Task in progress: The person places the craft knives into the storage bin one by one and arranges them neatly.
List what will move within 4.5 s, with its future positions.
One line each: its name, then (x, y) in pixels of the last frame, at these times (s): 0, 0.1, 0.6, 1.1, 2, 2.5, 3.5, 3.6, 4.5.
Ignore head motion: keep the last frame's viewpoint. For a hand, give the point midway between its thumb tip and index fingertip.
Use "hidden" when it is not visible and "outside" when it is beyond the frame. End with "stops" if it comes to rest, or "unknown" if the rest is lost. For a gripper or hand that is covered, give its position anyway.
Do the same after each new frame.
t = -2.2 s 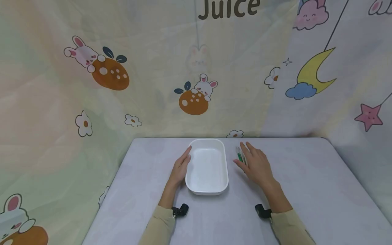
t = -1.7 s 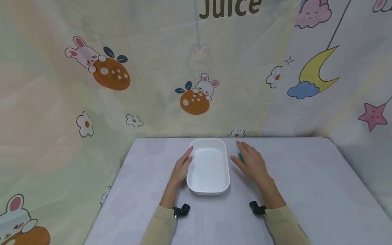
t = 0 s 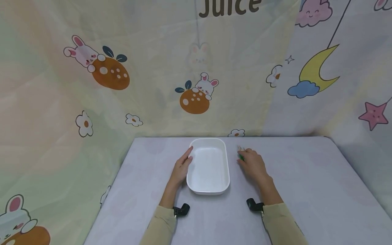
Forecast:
green craft knife: (242, 158) (241, 158) (238, 159) (238, 157) (239, 152) (235, 149) (222, 151) (220, 152) (208, 157)
right hand: (240, 158) (239, 158) (238, 159) (238, 157) (238, 146) (234, 146) (221, 149) (219, 149) (207, 154)

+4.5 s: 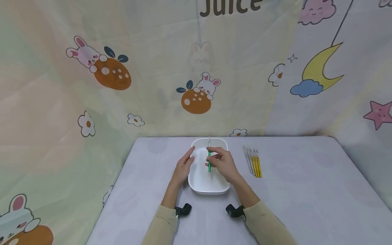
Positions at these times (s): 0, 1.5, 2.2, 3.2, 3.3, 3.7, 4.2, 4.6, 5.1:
green craft knife: (209, 157) (204, 165) (204, 168) (202, 172) (203, 171) (202, 172) (201, 172) (199, 173) (197, 173)
right hand: (209, 154) (202, 163) (201, 167) (201, 172) (200, 172) (199, 172) (200, 173) (199, 173) (199, 169)

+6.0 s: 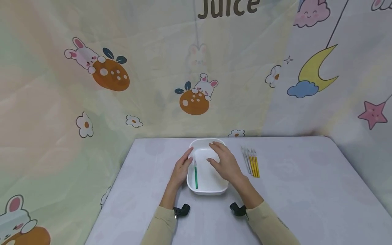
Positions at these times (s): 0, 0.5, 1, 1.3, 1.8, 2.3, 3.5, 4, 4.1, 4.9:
right hand: (210, 153) (222, 147) (228, 145) (233, 144) (235, 145) (240, 146) (242, 154) (239, 160) stops

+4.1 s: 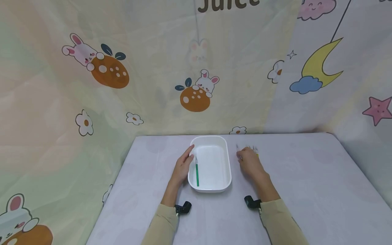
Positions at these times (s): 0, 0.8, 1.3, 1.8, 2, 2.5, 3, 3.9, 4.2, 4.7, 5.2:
silver craft knife: (240, 158) (240, 157) (240, 156) (240, 156) (240, 156) (239, 154) (238, 150) (234, 146) (231, 146) (225, 147) (220, 149)
right hand: (240, 158) (240, 156) (240, 154) (239, 154) (239, 154) (239, 152) (237, 149) (233, 144) (229, 144) (223, 146) (218, 148)

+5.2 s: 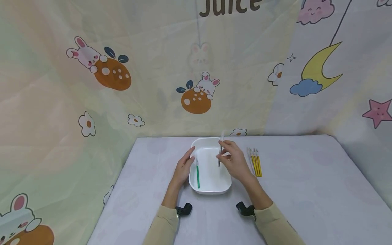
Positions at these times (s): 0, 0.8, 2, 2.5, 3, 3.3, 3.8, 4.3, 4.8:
silver craft knife: (220, 150) (212, 153) (204, 160) (203, 163) (202, 168) (202, 169) (203, 171) stops
right hand: (219, 149) (211, 152) (202, 159) (202, 162) (200, 169) (200, 170) (201, 172) stops

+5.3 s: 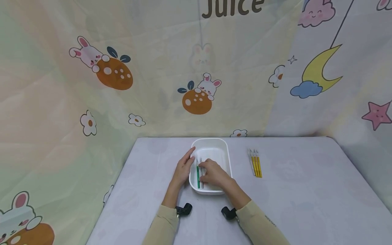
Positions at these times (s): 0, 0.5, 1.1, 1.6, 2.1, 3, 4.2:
right hand: (200, 174) (200, 165) (206, 153) (216, 149) (226, 145) (236, 145) (244, 146)

